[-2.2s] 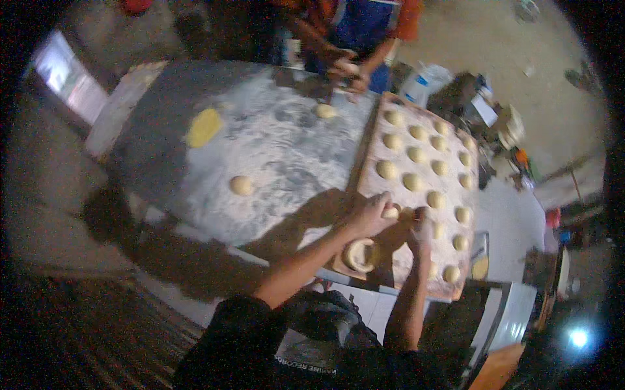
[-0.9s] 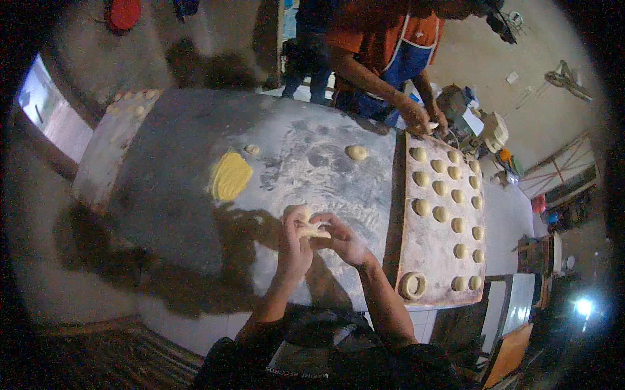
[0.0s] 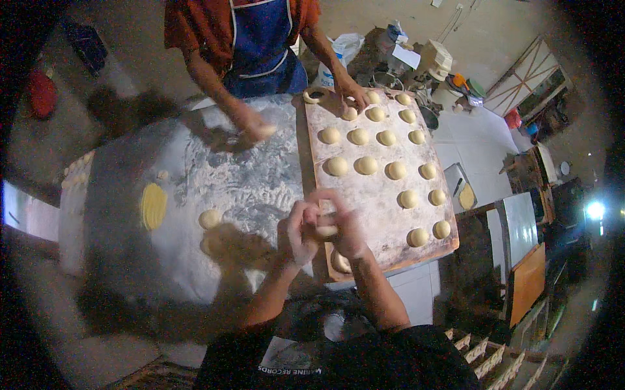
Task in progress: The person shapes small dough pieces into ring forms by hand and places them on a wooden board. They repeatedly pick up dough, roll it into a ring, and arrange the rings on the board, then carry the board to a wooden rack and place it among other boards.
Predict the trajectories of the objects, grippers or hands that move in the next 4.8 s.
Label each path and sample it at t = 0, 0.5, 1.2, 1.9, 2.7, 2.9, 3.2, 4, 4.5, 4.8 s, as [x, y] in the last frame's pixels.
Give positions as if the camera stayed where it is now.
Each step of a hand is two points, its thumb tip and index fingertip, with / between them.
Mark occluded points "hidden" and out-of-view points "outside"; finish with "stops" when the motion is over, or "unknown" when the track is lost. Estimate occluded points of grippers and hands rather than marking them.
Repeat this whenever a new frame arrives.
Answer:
dough piece (ball or ring): [326, 230] [382, 217] [350, 219] [343, 216] stops
dough piece (ball or ring): [336, 167] [336, 167] [336, 167] [335, 166] [238, 249] hidden hidden hidden hidden [232, 244]
dough piece (ball or ring): [366, 166] [366, 166] [366, 166] [363, 166] [234, 223] [226, 224] [217, 229] [262, 232] [337, 219] [373, 201]
left hand: [311, 212]/[313, 210] [357, 197]/[356, 192] [327, 189]/[316, 185] [341, 175]/[326, 162] [234, 236]/[228, 236] [234, 235]/[232, 232] [223, 234]/[212, 217] [256, 217]/[264, 219] [320, 198]/[323, 195] [342, 184]/[342, 183]
right hand: [343, 202]/[321, 192] [397, 195]/[373, 186] [361, 188]/[360, 177] [366, 168]/[375, 165] [235, 222]/[228, 204] [235, 230]/[230, 216] [225, 218]/[219, 195] [271, 209]/[254, 198] [359, 178]/[331, 177] [384, 180]/[350, 168]

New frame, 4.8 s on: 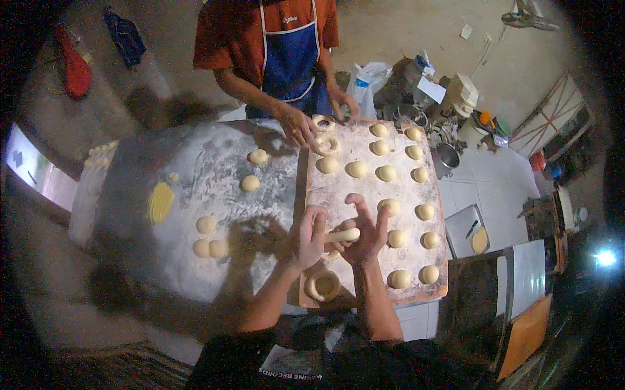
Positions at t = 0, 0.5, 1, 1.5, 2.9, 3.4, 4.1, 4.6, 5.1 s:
dough piece (ball or ring): [341, 236] [340, 222] [322, 208] stops
dough piece (ball or ring): [390, 208] [390, 208] [390, 208] [396, 209] hidden hidden [222, 233] stops
dough piece (ball or ring): [396, 239] [396, 239] [396, 239] [402, 238] [196, 210] [210, 228] [315, 267] [378, 279] [368, 286]
left hand: [322, 215]/[324, 213] [317, 189]/[321, 193] [314, 212]/[300, 182] [401, 214]/[393, 201] [206, 216]/[200, 206] [211, 223]/[220, 216] [313, 249]/[318, 243] [374, 261]/[372, 257] [368, 259]/[352, 233]
right hand: [358, 217]/[329, 200] [377, 184]/[349, 180] [331, 198]/[340, 177] [394, 233]/[403, 229] [207, 206]/[205, 183] [216, 213]/[216, 206] [324, 252]/[327, 229] [395, 263]/[388, 244] [380, 265]/[399, 245]

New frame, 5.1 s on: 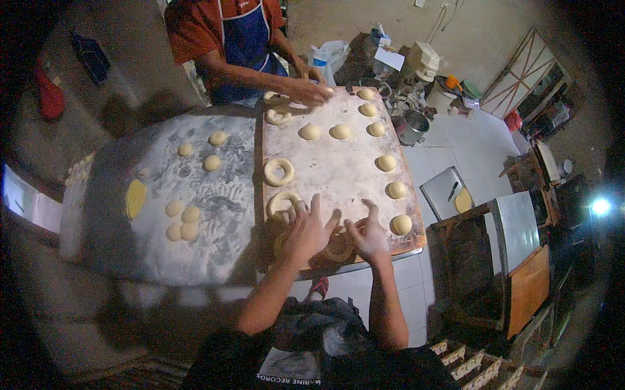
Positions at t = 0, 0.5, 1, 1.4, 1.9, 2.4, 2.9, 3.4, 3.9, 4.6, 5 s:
dough ball: [368, 233] [368, 233] [286, 234] [185, 248] [183, 249] stops
dough piece (ball or ring): [401, 224] [401, 225] [314, 209] [202, 235] [178, 231] [188, 218] [275, 218] [334, 212] [345, 203] [334, 202] [325, 206]
left hand: [333, 218]/[313, 194] [351, 235]/[345, 210] [297, 244]/[291, 224] [193, 248]/[186, 243] [194, 240]/[187, 228] [199, 217]/[200, 202] [262, 210]/[266, 196] [329, 193]/[327, 193] [337, 186]/[334, 186] [321, 207]/[307, 171] [203, 263]/[193, 253]
right hand: [348, 223]/[366, 200] [395, 227]/[406, 218] [321, 215]/[322, 198] [208, 238]/[210, 223] [188, 222]/[189, 199] [201, 207]/[208, 193] [266, 203]/[272, 185] [362, 203]/[341, 180] [361, 181]/[346, 169] [337, 198]/[347, 169] [217, 233]/[220, 227]

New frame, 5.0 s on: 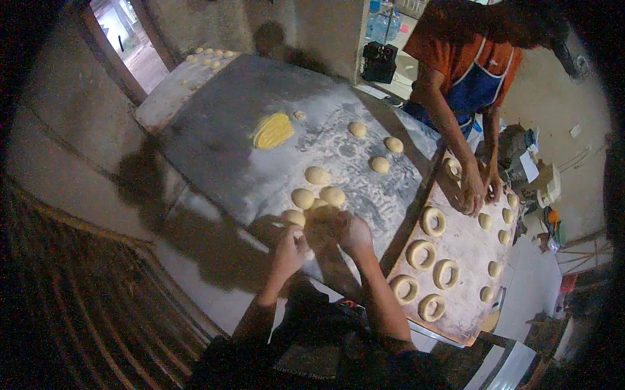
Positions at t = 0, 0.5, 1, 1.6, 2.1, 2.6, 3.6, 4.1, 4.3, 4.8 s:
dough piece (ball or ring): [321, 208] [320, 221] [305, 196] [361, 224] [456, 254] [462, 246] [457, 243] stops
dough piece (ball or ring): [494, 268] [494, 268] [494, 268] [494, 268] [494, 268] [494, 268] [493, 249] [331, 210] [331, 214] [333, 225]
dough piece (ball or ring): [486, 293] [486, 293] [486, 293] [486, 293] [486, 293] [486, 293] [493, 284] [337, 176] [338, 178] [314, 168]
left hand: [305, 240]/[303, 225] [317, 229]/[315, 220] [303, 195]/[300, 179] [356, 210]/[361, 212] [458, 235]/[455, 235] [468, 222]/[460, 204] [491, 254]/[493, 238] [340, 219]/[339, 213] [330, 205]/[327, 199] [329, 192]/[329, 180]
right hand: [337, 225]/[342, 220] [322, 231]/[336, 206] [316, 207]/[321, 184] [376, 208]/[376, 198] [480, 248]/[471, 235] [483, 227]/[477, 223] [483, 277]/[488, 277] [342, 175]/[347, 171] [343, 181]/[350, 178] [334, 184]/[339, 166]

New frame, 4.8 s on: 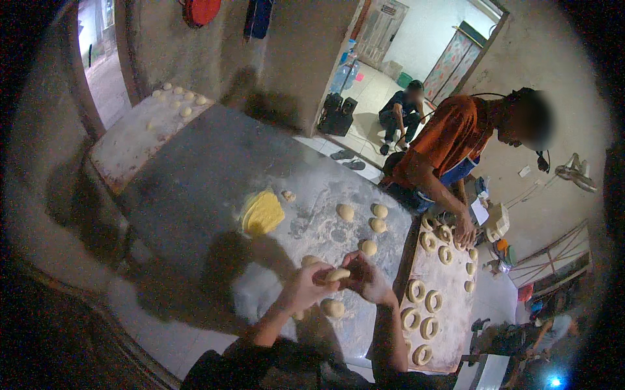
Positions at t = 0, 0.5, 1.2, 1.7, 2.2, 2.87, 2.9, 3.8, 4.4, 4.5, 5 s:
dough piece (ball or ring): [332, 308] [332, 308] [332, 308] [332, 308] [332, 308] [332, 308] [332, 308] [334, 311] [362, 318] [367, 315] [434, 338]
dough piece (ball or ring): [337, 275] [332, 282] [373, 301] [428, 333] [448, 350] [436, 357] [437, 357] stops
left hand: [333, 283]/[330, 270] [328, 281]/[327, 267] [361, 288]/[359, 284] [414, 315]/[414, 315] [440, 339]/[444, 334] [432, 357]/[440, 337] [434, 357]/[441, 338] [329, 319]/[322, 310] [356, 318]/[353, 298] [364, 319]/[362, 305] [430, 329]/[426, 329]
right hand: [341, 278]/[344, 260] [355, 275]/[342, 264] [393, 293]/[371, 270] [440, 320]/[431, 307] [459, 339]/[455, 328] [432, 358]/[447, 346] [433, 358]/[448, 346] [339, 317]/[340, 303] [382, 309]/[370, 293] [383, 309]/[376, 295] [437, 334]/[438, 317]

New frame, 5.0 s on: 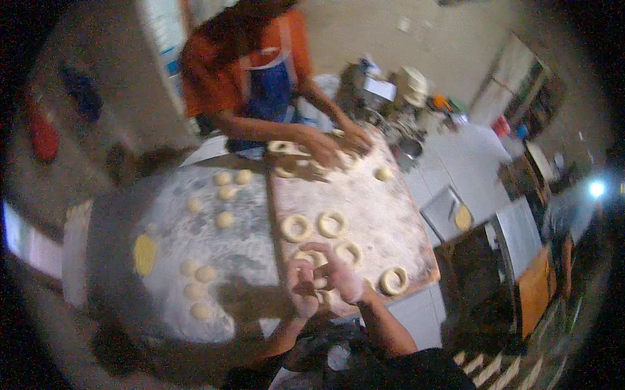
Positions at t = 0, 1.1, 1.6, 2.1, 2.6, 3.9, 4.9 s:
dough piece (ball or ring): [205, 274] [205, 274] [205, 274] [205, 274] [205, 274] [196, 273] [239, 279]
dough piece (ball or ring): [320, 278] [446, 268] [423, 267] stops
left hand: [310, 270]/[312, 270] [437, 246]/[432, 250] [415, 266]/[414, 242] [418, 267]/[415, 249] [406, 260]/[404, 251] [199, 279]/[182, 268] [225, 267]/[236, 266]
right hand: [324, 270]/[317, 248] [468, 248]/[448, 238] [421, 272]/[436, 251] [426, 271]/[437, 257] [428, 256]/[435, 246] [194, 277]/[183, 255] [237, 278]/[235, 242]

